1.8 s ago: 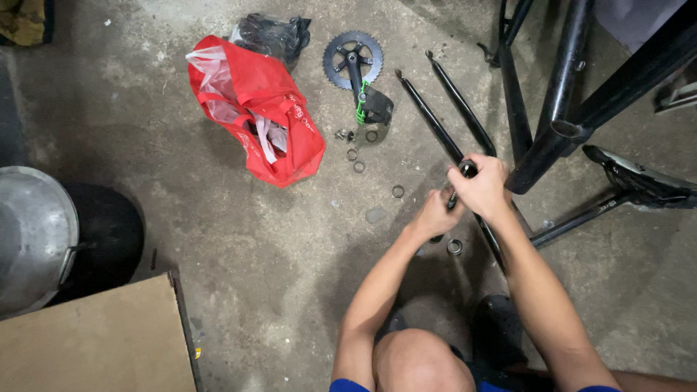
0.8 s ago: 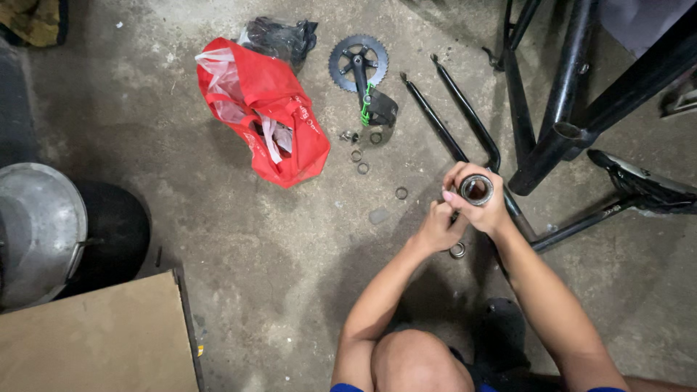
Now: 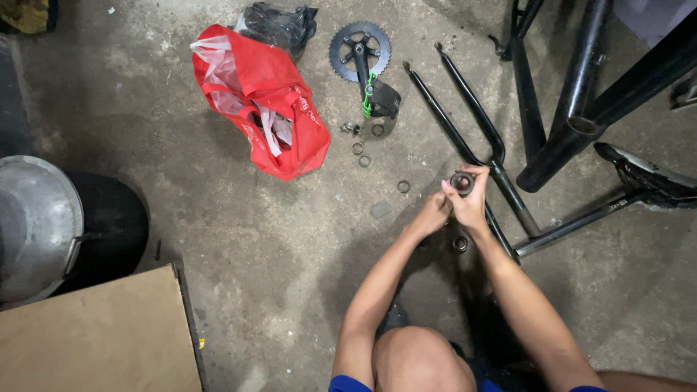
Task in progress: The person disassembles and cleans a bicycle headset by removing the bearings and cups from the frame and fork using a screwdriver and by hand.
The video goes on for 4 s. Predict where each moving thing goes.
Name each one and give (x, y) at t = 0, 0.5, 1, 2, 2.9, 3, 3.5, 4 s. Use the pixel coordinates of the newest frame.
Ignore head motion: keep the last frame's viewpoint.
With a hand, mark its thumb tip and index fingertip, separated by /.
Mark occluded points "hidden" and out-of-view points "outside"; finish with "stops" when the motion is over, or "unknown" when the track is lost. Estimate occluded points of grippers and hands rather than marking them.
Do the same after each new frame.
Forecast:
black headset cup with bearing: (462, 183) (448, 179) (443, 179) (445, 180) (448, 178) (448, 179) (446, 178) (459, 176)
left hand: (454, 197)/(454, 197) (442, 192)/(446, 183) (446, 196)/(455, 194) (446, 193)/(456, 185) (445, 188)/(455, 176) (446, 187)/(450, 181) (449, 185)/(455, 177) (447, 189)/(450, 182)
right hand: (443, 183)/(465, 170) (437, 180)/(450, 170) (432, 179)/(445, 169) (430, 180)/(440, 169) (434, 179)/(445, 170) (435, 179)/(446, 172) (434, 179)/(446, 170) (441, 176)/(462, 160)

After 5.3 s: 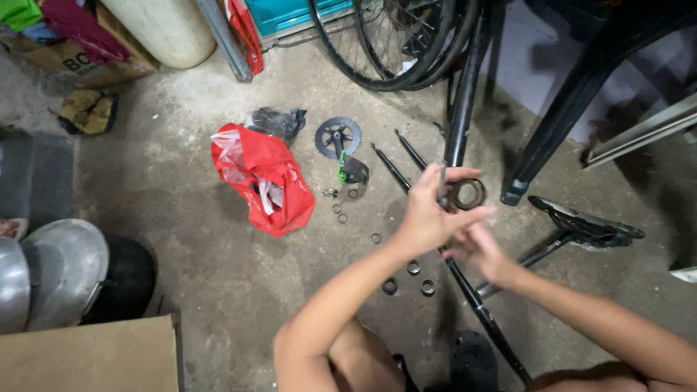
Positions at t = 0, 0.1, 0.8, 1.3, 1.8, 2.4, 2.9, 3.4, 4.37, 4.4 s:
black headset cup with bearing: (467, 194) (486, 198) (449, 185) (484, 208) (491, 205) (492, 206) (497, 210) (491, 203) (496, 222) (495, 222)
screwdriver with stars-and-stripes handle: (444, 212) (457, 242) (584, 196) (577, 232) (556, 244) (543, 254) (567, 232) (603, 232) (569, 265) (569, 265)
left hand: (492, 213)/(475, 175) (510, 219)/(494, 175) (468, 205)/(462, 170) (512, 213)/(497, 201) (521, 200)/(503, 195) (522, 197)/(501, 192) (523, 209)/(506, 200) (516, 201)/(503, 195) (534, 234)/(513, 217) (534, 233)/(513, 217)
right hand: (451, 245)/(450, 207) (441, 256)/(435, 237) (665, 191)/(653, 191) (666, 280)/(653, 279) (603, 282)/(606, 286) (580, 300)/(588, 301) (643, 259)/(628, 268) (677, 257)/(656, 269) (644, 339)/(645, 329) (651, 344)/(652, 330)

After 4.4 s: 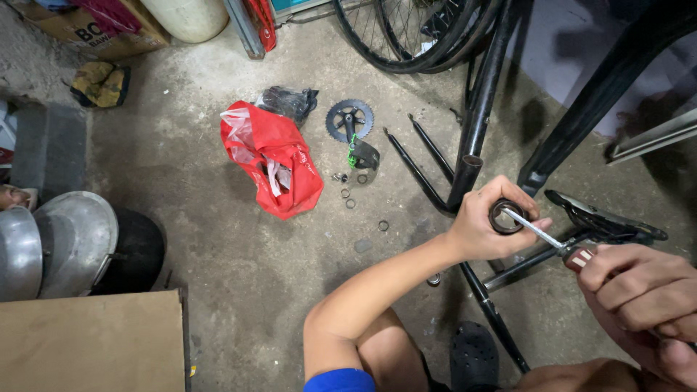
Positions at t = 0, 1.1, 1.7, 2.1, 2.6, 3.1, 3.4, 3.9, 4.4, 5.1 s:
black headset cup with bearing: (505, 217) (480, 166) (503, 134) (498, 125) (514, 146) (520, 165) (522, 173) (519, 206) (516, 229) (537, 211)
screwdriver with stars-and-stripes handle: (580, 261) (552, 166) (597, 125) (582, 124) (605, 141) (609, 156) (603, 152) (599, 171) (576, 175) (614, 181)
left hand: (545, 228)/(523, 212) (501, 165)/(491, 158) (530, 128)/(521, 99) (530, 118)/(513, 121) (546, 144)/(529, 139) (561, 165)/(539, 163) (557, 185)/(534, 181) (545, 237)/(529, 224) (517, 269)/(511, 250) (567, 236)/(556, 195)
right hand: (665, 344)/(667, 331) (608, 171)/(613, 162) (690, 105)/(653, 120) (673, 103)/(635, 117) outside/(675, 135) outside outside/(689, 126) outside/(674, 137) (668, 132)/(625, 140) outside

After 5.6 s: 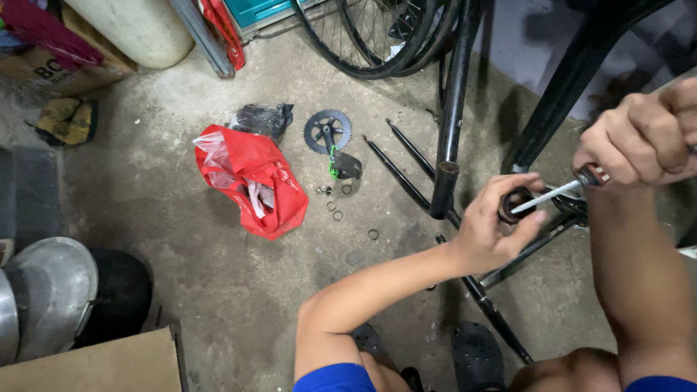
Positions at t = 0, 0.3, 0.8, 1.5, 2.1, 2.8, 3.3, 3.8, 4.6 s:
black headset cup with bearing: (516, 205) (506, 213) (491, 221) (519, 251) (518, 221) (519, 229) (502, 214) (517, 176) (528, 158)
screwdriver with stars-and-stripes handle: (595, 174) (589, 197) (575, 210) (571, 201) (594, 192) (584, 190) (553, 164) (541, 123) hidden
left hand: (550, 219)/(529, 174) (548, 212)/(525, 204) (538, 226)/(511, 216) (539, 285)/(527, 264) (540, 247)/(535, 202) (551, 220)/(541, 195) (537, 227)/(534, 169) (508, 145)/(532, 139) (496, 154)/(521, 132)
right hand: (693, 148)/outside (695, 173)/(694, 185) (694, 193)/(665, 199) (661, 158)/(621, 170) (685, 155)/(693, 167) (681, 158)/(674, 159) (645, 100)/(603, 118) (568, 74)/(540, 93) (551, 198)/(560, 148)

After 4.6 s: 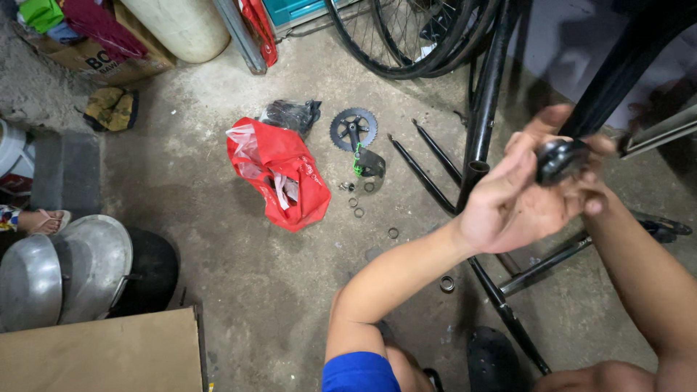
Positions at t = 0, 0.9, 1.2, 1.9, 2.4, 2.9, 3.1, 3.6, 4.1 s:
black headset cup with bearing: (561, 161) (506, 155) (484, 165) (475, 165) (488, 153) (490, 155) (501, 160) (516, 168) (500, 186)
screwdriver with stars-and-stripes handle: hidden (559, 176) (555, 183) (546, 184) (545, 176) (547, 185) (544, 183) (540, 185) (537, 202)
left hand: (526, 156)/(554, 134) (474, 129)/(527, 159) (468, 134)/(503, 182) (434, 116)/(495, 175) (472, 115)/(511, 133) (462, 93)/(482, 153) (479, 96)/(490, 155) (490, 144)/(523, 158) (510, 229)/(539, 150)
right hand: (583, 206)/(595, 153) (542, 186)/(556, 168) (540, 191)/(565, 175) (533, 191)/(561, 178) (539, 183)/(556, 174) (533, 182)/(546, 177) (526, 180)/(542, 174) (537, 193)/(533, 176) (538, 213)/(533, 201)

